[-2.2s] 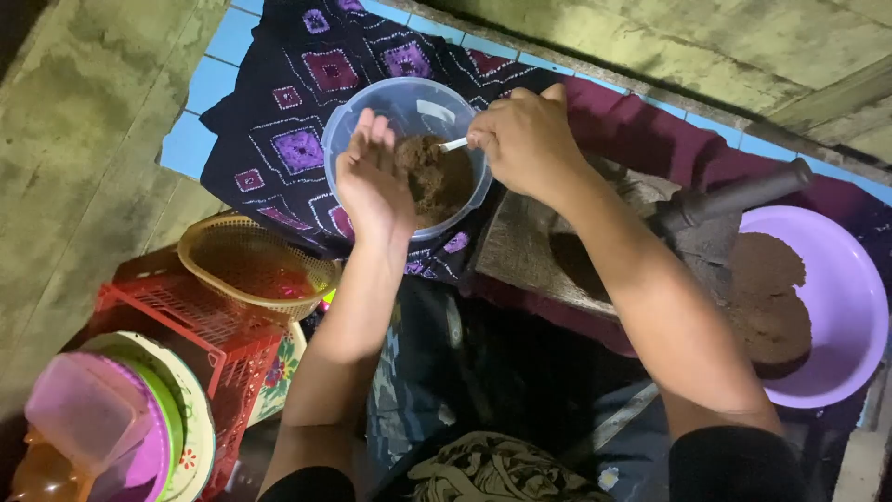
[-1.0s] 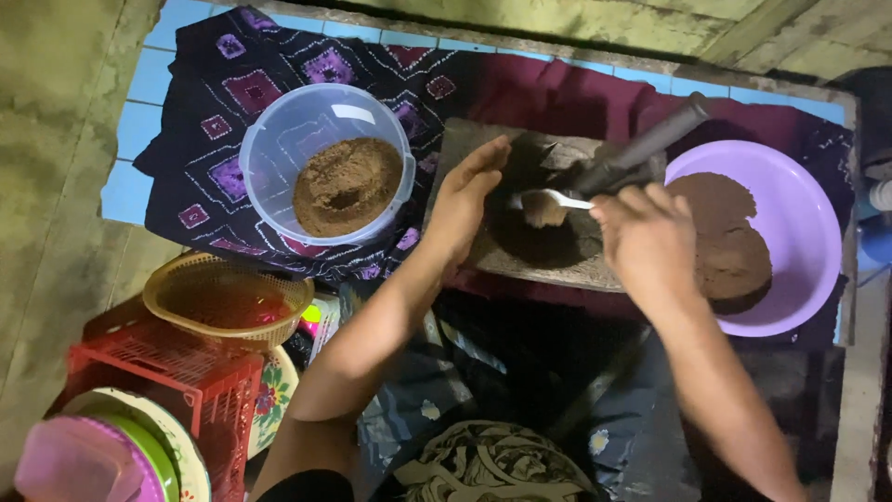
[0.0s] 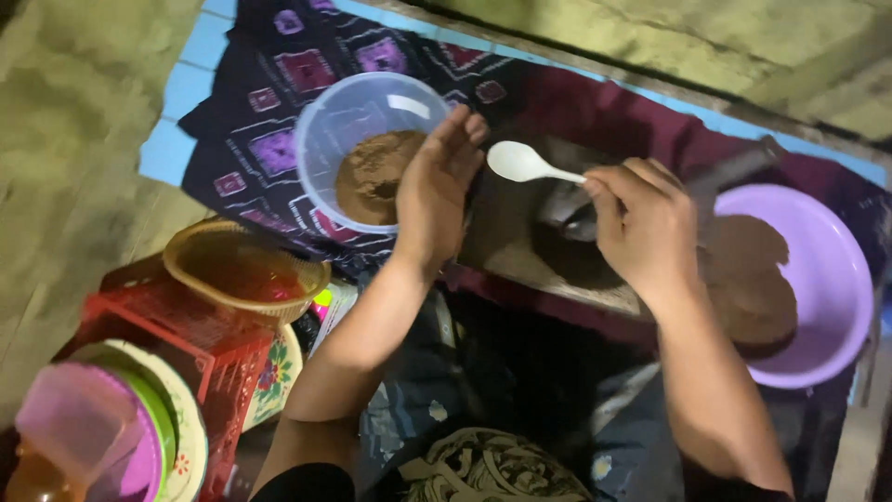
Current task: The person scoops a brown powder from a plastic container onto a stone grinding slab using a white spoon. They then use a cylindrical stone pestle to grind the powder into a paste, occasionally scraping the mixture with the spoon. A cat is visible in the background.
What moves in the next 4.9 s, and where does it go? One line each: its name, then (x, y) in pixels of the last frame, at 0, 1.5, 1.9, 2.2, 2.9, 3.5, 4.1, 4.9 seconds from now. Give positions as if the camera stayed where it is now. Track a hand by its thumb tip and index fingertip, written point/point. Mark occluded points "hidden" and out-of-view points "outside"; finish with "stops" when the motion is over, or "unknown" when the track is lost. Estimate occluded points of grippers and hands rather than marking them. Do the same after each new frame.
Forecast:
white plastic spoon: (537, 167) (385, 164) (402, 138) (404, 130) (603, 192) (613, 218) (562, 176) (406, 188)
left hand: (437, 145)/(461, 110) (278, 137)/(293, 99) (279, 138)/(294, 98) (321, 134)/(360, 97) (498, 147)/(537, 126) (567, 186)/(590, 172) (475, 148)/(505, 121) (300, 125)/(308, 100)
right hand: (585, 178)/(587, 185) (410, 141)/(413, 170) (430, 123)/(425, 137) (434, 110)/(432, 131) (646, 188)/(632, 200) (667, 236)/(654, 233) (624, 188)/(610, 190) (433, 176)/(429, 190)

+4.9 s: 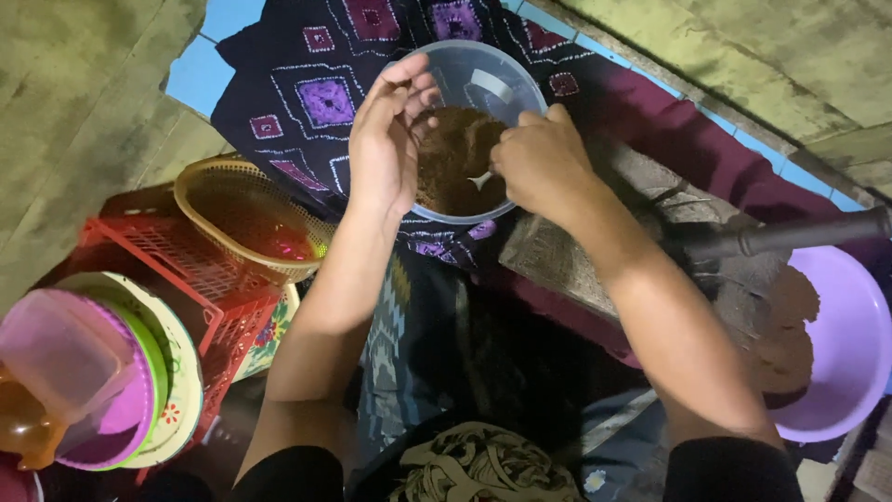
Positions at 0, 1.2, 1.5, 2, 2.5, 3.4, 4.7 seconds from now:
white plastic spoon: (481, 179) (494, 117) (522, 131) (676, 203) (700, 258) (678, 211) (487, 156)
left hand: (405, 92)/(420, 65) (396, 106)/(452, 76) (432, 110)/(489, 82) (574, 150)/(626, 138) (675, 220)/(692, 194) (603, 164)/(633, 134) (405, 94)/(429, 55)
right hand: (515, 172)/(505, 186) (527, 103)/(516, 121) (561, 118)/(547, 141) (712, 208)/(704, 219) (736, 279)/(734, 280) (748, 235)/(730, 238) (514, 138)/(522, 163)

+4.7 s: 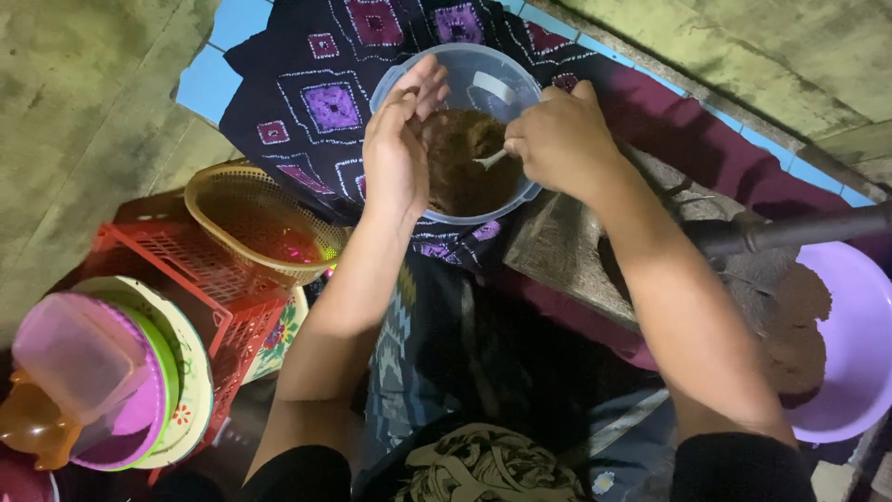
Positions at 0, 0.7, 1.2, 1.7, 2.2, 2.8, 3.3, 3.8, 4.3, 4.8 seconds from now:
white plastic spoon: (489, 159) (505, 107) (561, 132) (722, 239) (707, 243) (651, 187) (474, 141) (460, 167) (489, 137) (531, 123)
left hand: (407, 100)/(430, 61) (394, 99)/(444, 67) (465, 107)/(524, 87) (641, 179)/(676, 170) (660, 198)/(686, 183) (578, 147)/(613, 121) (384, 92)/(410, 55) (384, 93)/(408, 55) (375, 92)/(404, 53) (443, 100)/(497, 83)
right hand: (516, 141)/(525, 165) (534, 89)/(530, 110) (609, 116)/(591, 143) (784, 255)/(756, 254) (765, 286)/(746, 261) (727, 203)/(710, 210) (517, 131)/(516, 142) (499, 153)/(493, 160) (518, 121)/(512, 143) (569, 108)/(563, 137)

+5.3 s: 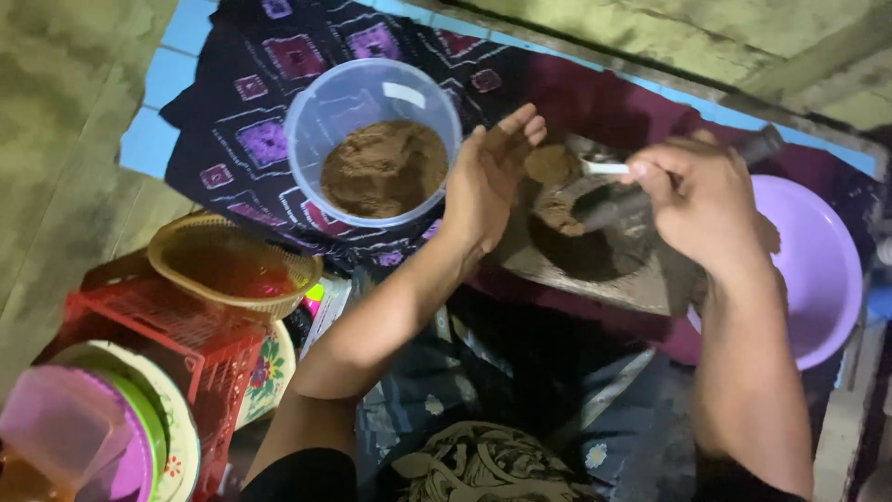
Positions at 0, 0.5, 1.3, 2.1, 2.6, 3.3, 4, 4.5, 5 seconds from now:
white plastic spoon: (592, 167) (635, 214) (603, 180) (356, 147) (363, 169) (386, 101) (524, 138) (637, 222) (635, 196)
left hand: (479, 130)/(529, 111) (574, 171)/(604, 158) (516, 151)/(553, 130) (244, 113)/(278, 80) (244, 115)/(276, 78) (272, 115)/(306, 82) (443, 117)/(482, 96) (578, 177)/(612, 170) (553, 163)/(588, 152)
right hand: (635, 162)/(621, 179) (691, 246)/(675, 230) (665, 196)/(651, 205) (392, 128)/(388, 134) (389, 138)/(402, 156) (410, 76)/(413, 102) (567, 121)/(560, 143) (689, 241)/(672, 233) (693, 212)/(684, 227)

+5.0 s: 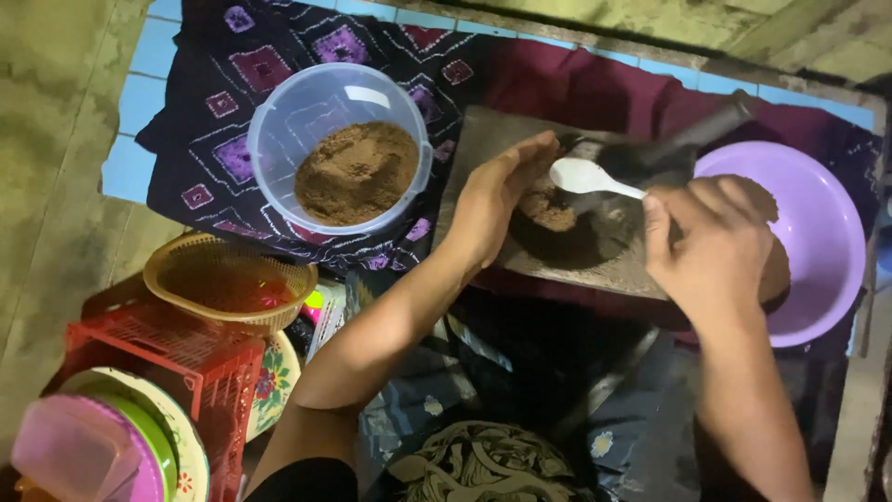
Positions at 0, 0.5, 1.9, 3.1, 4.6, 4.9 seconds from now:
white plastic spoon: (598, 181) (408, 134) (345, 137) (526, 137) (514, 152) (377, 136)
left hand: (512, 155)/(548, 140) (290, 125)/(326, 91) (198, 129)/(224, 86) (419, 117)/(470, 88) (406, 117)/(448, 83) (228, 119)/(269, 71)
right hand: (656, 193)/(650, 209) (462, 126)/(461, 143) (364, 111)/(367, 130) (572, 126)/(560, 142) (581, 159)/(567, 164) (422, 122)/(433, 143)

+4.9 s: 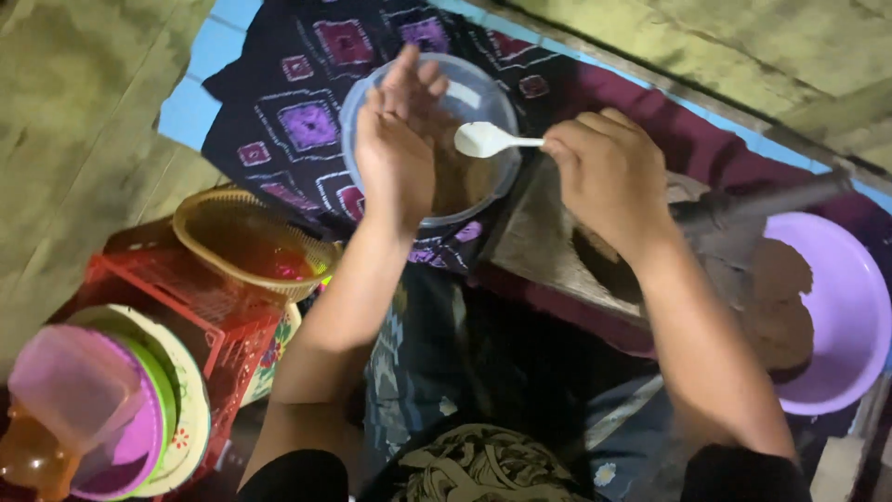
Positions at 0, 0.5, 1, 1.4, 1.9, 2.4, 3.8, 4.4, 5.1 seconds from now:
white plastic spoon: (500, 141) (417, 126) (419, 163) (444, 134) (464, 97) (522, 115) (698, 233) (653, 193) (437, 139)
left hand: (371, 95)/(414, 56) (311, 96)/(348, 59) (308, 95)/(346, 57) (297, 95)/(333, 52) (355, 105)/(396, 69) (429, 104)/(478, 77) (669, 199)/(678, 187) (568, 140)/(604, 120) (334, 95)/(372, 62)
right hand: (552, 138)/(553, 160) (453, 113)/(447, 113) (447, 146)/(447, 155) (481, 126)/(465, 139) (495, 74)/(498, 102) (562, 96)/(554, 124) (763, 287)/(749, 255) (714, 219)/(698, 216) (468, 123)/(467, 131)

